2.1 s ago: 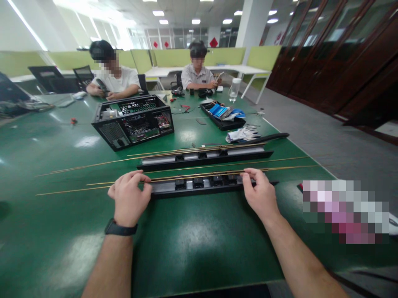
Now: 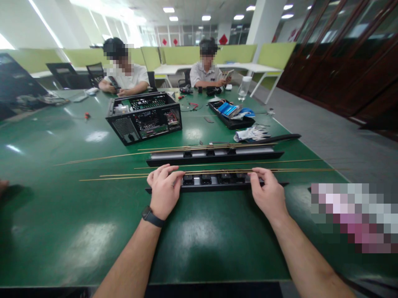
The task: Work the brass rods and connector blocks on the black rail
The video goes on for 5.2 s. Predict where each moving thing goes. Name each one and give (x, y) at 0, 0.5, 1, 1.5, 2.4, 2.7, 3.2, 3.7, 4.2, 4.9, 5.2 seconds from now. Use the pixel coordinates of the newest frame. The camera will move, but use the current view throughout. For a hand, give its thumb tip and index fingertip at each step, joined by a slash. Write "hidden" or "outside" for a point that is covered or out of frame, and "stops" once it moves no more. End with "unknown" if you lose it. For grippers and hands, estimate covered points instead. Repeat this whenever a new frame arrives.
long thin brass rod: (211, 173) (189, 174) (207, 173) (210, 173) (217, 173) (214, 172) (222, 173) (221, 172) (219, 172) (217, 172) (222, 171)
left hand: (180, 175)/(184, 174) (155, 175)/(158, 176) (172, 177)/(178, 174) (173, 176)/(176, 175) (174, 176)/(177, 175) (170, 175)/(172, 175) (174, 176)/(177, 175) (180, 176)/(182, 175) (169, 175)/(169, 175) (176, 176)/(177, 174) (174, 176)/(175, 175)

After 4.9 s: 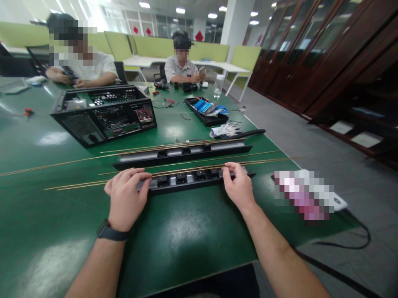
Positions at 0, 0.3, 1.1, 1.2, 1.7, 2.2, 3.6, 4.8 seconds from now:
long thin brass rod: (193, 170) (197, 168) (201, 169) stops
long thin brass rod: (197, 168) (197, 168) (197, 168) (206, 168) (219, 167) (231, 166) (221, 170) (218, 169)
left hand: (148, 178)/(150, 176) (146, 178)/(148, 177) (152, 178)/(154, 177) (153, 178)/(156, 176) (164, 182)/(163, 171) stops
right hand: (226, 169)/(225, 166) (226, 169)/(225, 165) (225, 170)/(225, 166) (226, 170)/(225, 166) (236, 166)/(235, 164) (249, 163)/(248, 163) (233, 166)/(232, 166) (222, 170)/(223, 167)

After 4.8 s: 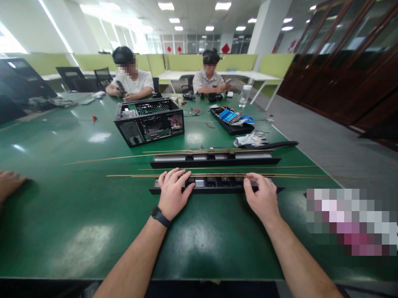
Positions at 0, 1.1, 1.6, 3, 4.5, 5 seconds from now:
right hand: (247, 179)/(247, 176) (256, 177)/(255, 176) (248, 179)/(249, 176) (248, 179)/(248, 176) (256, 177)/(255, 176) (256, 177)/(255, 176)

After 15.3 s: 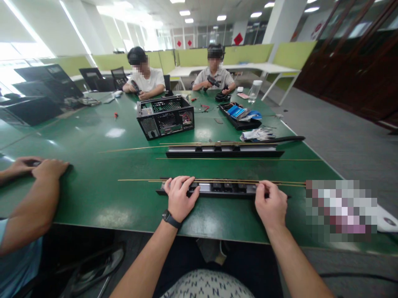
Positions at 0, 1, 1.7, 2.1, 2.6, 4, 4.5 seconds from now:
long thin brass rod: (255, 184) (254, 184) (261, 185) (269, 185) (275, 185) (248, 184) (252, 184)
right hand: (260, 185)/(259, 182) (263, 187)/(262, 184) (273, 186)/(272, 185) (282, 186)/(283, 187) (292, 186)/(294, 186) (249, 190)/(250, 184) (255, 189)/(255, 185)

